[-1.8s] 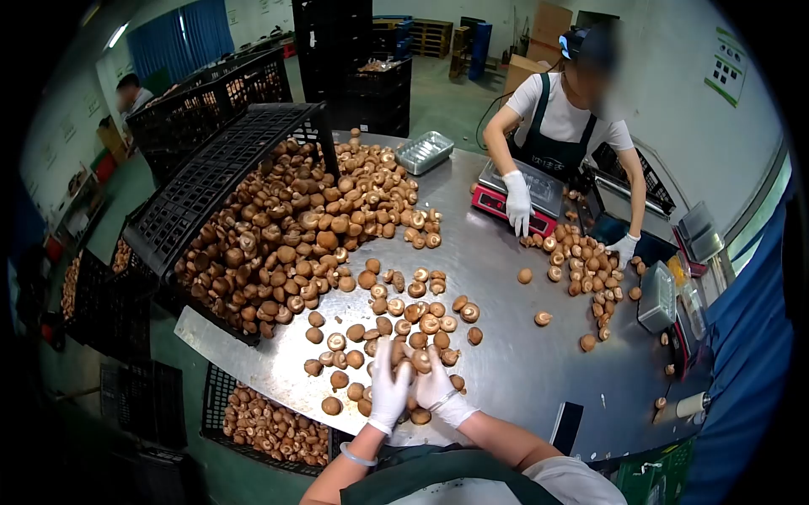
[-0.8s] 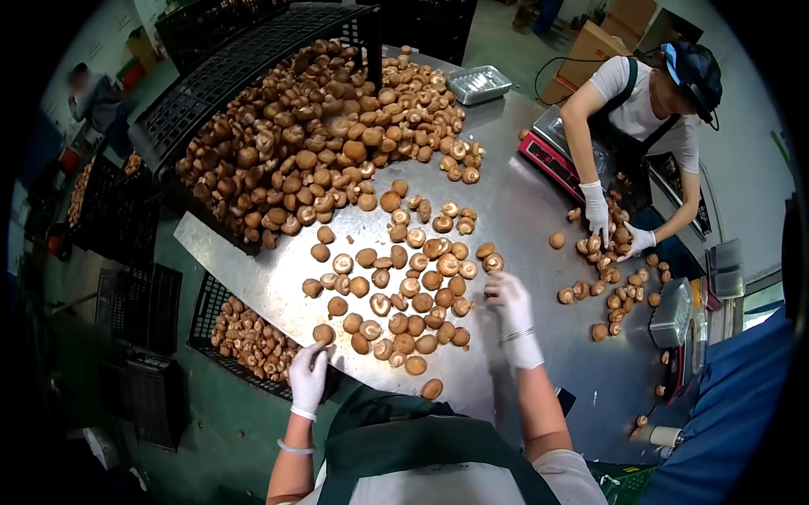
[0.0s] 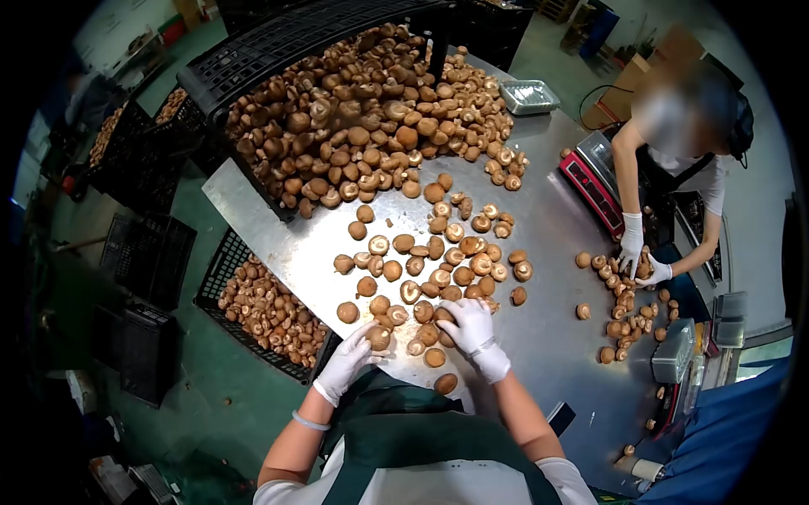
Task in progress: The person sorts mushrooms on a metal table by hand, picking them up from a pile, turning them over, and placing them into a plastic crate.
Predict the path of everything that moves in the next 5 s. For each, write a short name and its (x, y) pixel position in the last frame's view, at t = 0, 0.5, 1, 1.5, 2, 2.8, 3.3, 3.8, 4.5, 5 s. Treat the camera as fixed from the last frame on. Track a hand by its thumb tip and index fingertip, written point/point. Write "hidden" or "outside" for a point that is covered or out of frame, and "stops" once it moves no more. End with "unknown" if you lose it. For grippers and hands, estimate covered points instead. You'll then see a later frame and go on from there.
brown oval mushroom: (445, 384) (443, 380) (462, 363) (431, 363) (591, 273) hidden hidden hidden hidden hidden
handful of brown mushrooms: hidden (387, 317) (379, 320) (407, 339) (591, 262) hidden hidden hidden hidden hidden
handful of brown mushrooms: hidden hidden hidden hidden hidden (483, 250) (522, 260) (516, 280) (459, 316) (504, 304)
left hand: (370, 343)/(377, 325) (313, 330)/(301, 309) (357, 316)/(376, 308) (406, 356)/(397, 308) (356, 332)/(354, 313) (392, 336)/(379, 302) (387, 334)/(379, 303) (387, 317)/(382, 291) (430, 321)/(424, 292) (400, 325)/(399, 301)
right hand: (440, 323)/(443, 304) (445, 380)/(449, 367) (460, 345)/(446, 325) (426, 341)/(409, 322) (596, 281)/(579, 272) (469, 271)/(480, 249) (521, 259)/(529, 243) (524, 269)/(514, 254) (473, 294)/(449, 280) (531, 285)/(514, 287)

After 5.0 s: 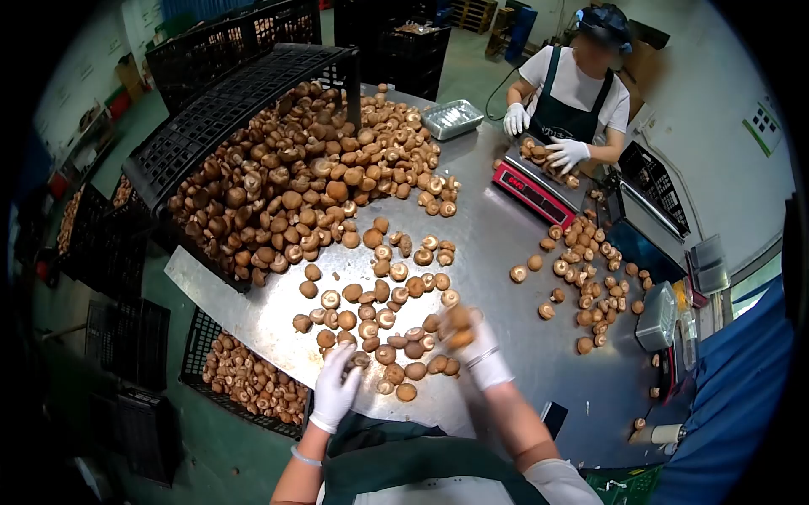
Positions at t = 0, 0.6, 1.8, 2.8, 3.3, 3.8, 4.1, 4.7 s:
large brown mushroom: hidden hidden hidden (347, 364) (348, 374) (359, 375) (439, 340) hidden
handful of brown mushrooms: hidden hidden (402, 337) (419, 355) (397, 314) (376, 376) (433, 332) hidden
left hand: (358, 370)/(352, 348) (332, 355)/(323, 339) (374, 349)/(365, 330) (331, 360)/(349, 349) (339, 370)/(348, 354) (348, 372)/(344, 349) (324, 375)/(327, 361) (410, 406)/(420, 375)
right hand: (479, 304)/(462, 311) (379, 301)/(381, 280) (400, 349)/(401, 329) (412, 364)/(415, 338) (399, 306)/(389, 300) (361, 380)/(351, 354) (438, 320)/(431, 320) (419, 356)/(429, 322)

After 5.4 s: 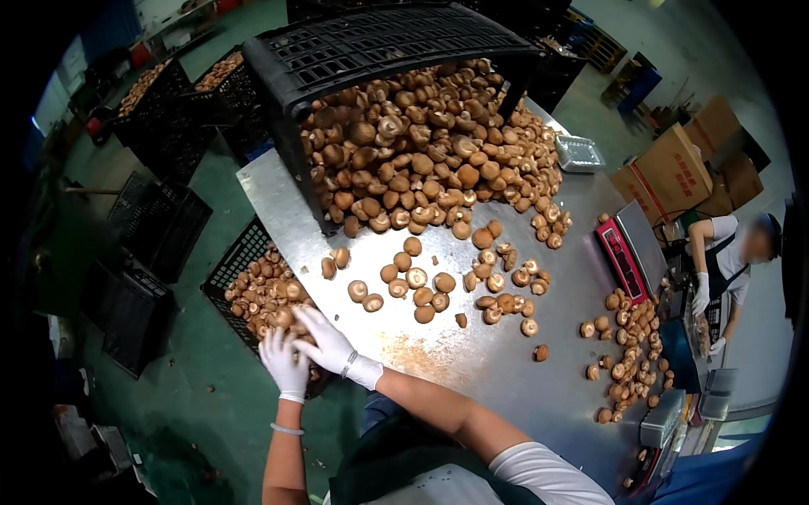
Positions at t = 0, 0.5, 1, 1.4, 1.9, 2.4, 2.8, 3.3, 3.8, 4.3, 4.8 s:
heap of brown mushrooms: hidden hidden hidden hidden hidden hidden (455, 116) (463, 111) (468, 130) (467, 168) (470, 225)
left hand: (301, 349)/(290, 334) (410, 366)/(408, 346) (322, 359)/(307, 345) (298, 459)/(300, 458) (291, 430)/(292, 427) (350, 377)/(348, 368) (410, 199)/(400, 168) (424, 105)/(415, 84) (442, 117)/(437, 103) (446, 144)/(443, 128) (466, 179)/(470, 167)
right hand: (298, 341)/(297, 308) (408, 286)/(411, 272) (340, 297)/(335, 286) (427, 302)/(420, 294) (504, 337)/(498, 329) (577, 410)/(573, 404) (554, 299)/(549, 289) (484, 104)/(492, 95) (492, 113)/(490, 103) (489, 146)/(485, 135) (502, 209)/(497, 194)

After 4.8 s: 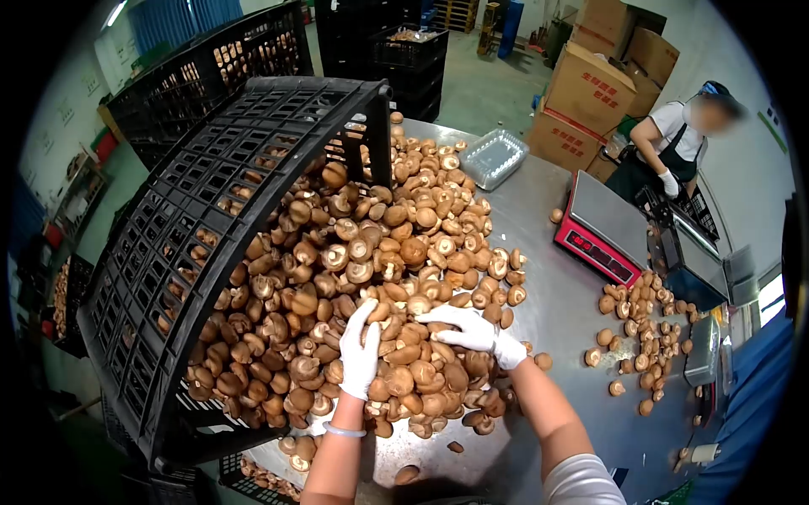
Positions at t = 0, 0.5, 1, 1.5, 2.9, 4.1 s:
heap of brown mushrooms: (411, 357) (447, 411) (452, 416) (426, 422) stops
left hand: (376, 325)/(372, 305) (437, 375)/(434, 353) (414, 429)/(406, 405) (336, 457)/(307, 440) outside outside/(382, 498)
right hand: (436, 337)/(421, 319) (480, 395)/(465, 370) (515, 281)/(521, 268) (445, 278)/(445, 249) outside outside/(428, 498)

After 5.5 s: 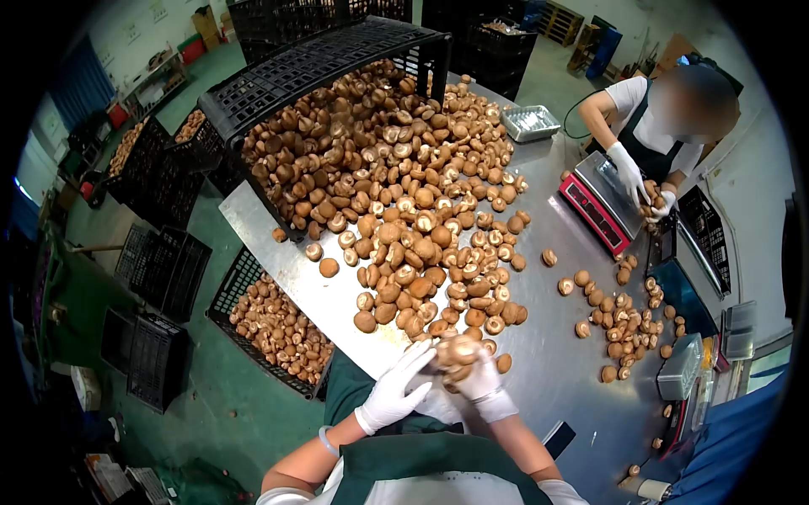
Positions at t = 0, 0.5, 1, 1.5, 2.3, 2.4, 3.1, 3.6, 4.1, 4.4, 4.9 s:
white-stemmed brown mushroom: hidden (360, 323) (347, 318) (345, 313) hidden hidden hidden hidden hidden hidden hidden
handful of brown mushrooms: hidden hidden hidden (444, 235) (535, 307) (534, 324) (462, 368) (447, 381) (582, 318) hidden hidden
large brown mushroom: hidden (453, 381) (453, 381) (453, 381) (453, 381) (453, 381) (411, 347) (438, 370) hidden hidden hidden
left hand: (427, 384)/(432, 352) (365, 331)/(350, 309) (359, 324)/(345, 306) (335, 314)/(338, 297) (349, 343)/(354, 341) (394, 355)/(384, 345) (401, 348)/(418, 349) (435, 352)/(437, 335) (457, 348)/(460, 332) (446, 378)/(448, 367) (456, 372)/(465, 360)
right hand: (473, 344)/(451, 336) (543, 279)/(531, 273) (409, 292)/(418, 276) (438, 245)/(446, 228) (550, 294)/(534, 282) (549, 310)/(539, 296) (464, 355)/(460, 339) (446, 375)/(430, 357) (607, 314)/(589, 302) (576, 301)/(579, 296) (544, 330)/(541, 322)

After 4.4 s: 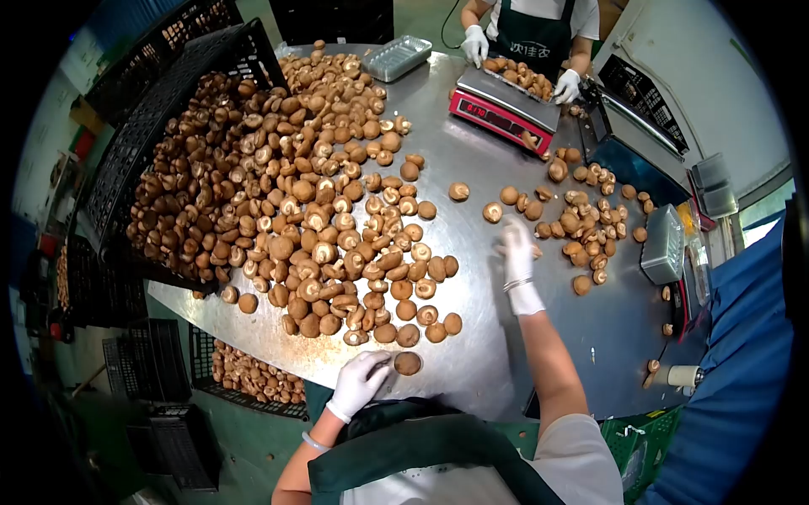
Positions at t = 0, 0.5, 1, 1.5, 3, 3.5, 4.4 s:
dark brown mushroom: (407, 364) (401, 353) (381, 350) (432, 312) hidden hidden hidden
handful of brown mushrooms: hidden (470, 282) (457, 322) (444, 319) hidden hidden hidden
left hand: (389, 370)/(388, 358) (395, 362)/(404, 342) (391, 367)/(360, 330) (384, 362)/(375, 333) (331, 362)/(310, 344) (289, 328)/(270, 310) (330, 311)/(306, 289)
right hand: (505, 229)/(509, 220) (476, 278)/(471, 270) (450, 324)/(447, 303) (447, 289)/(434, 289) (359, 362)/(340, 339) (308, 318)/(288, 281) (353, 276)/(351, 266)

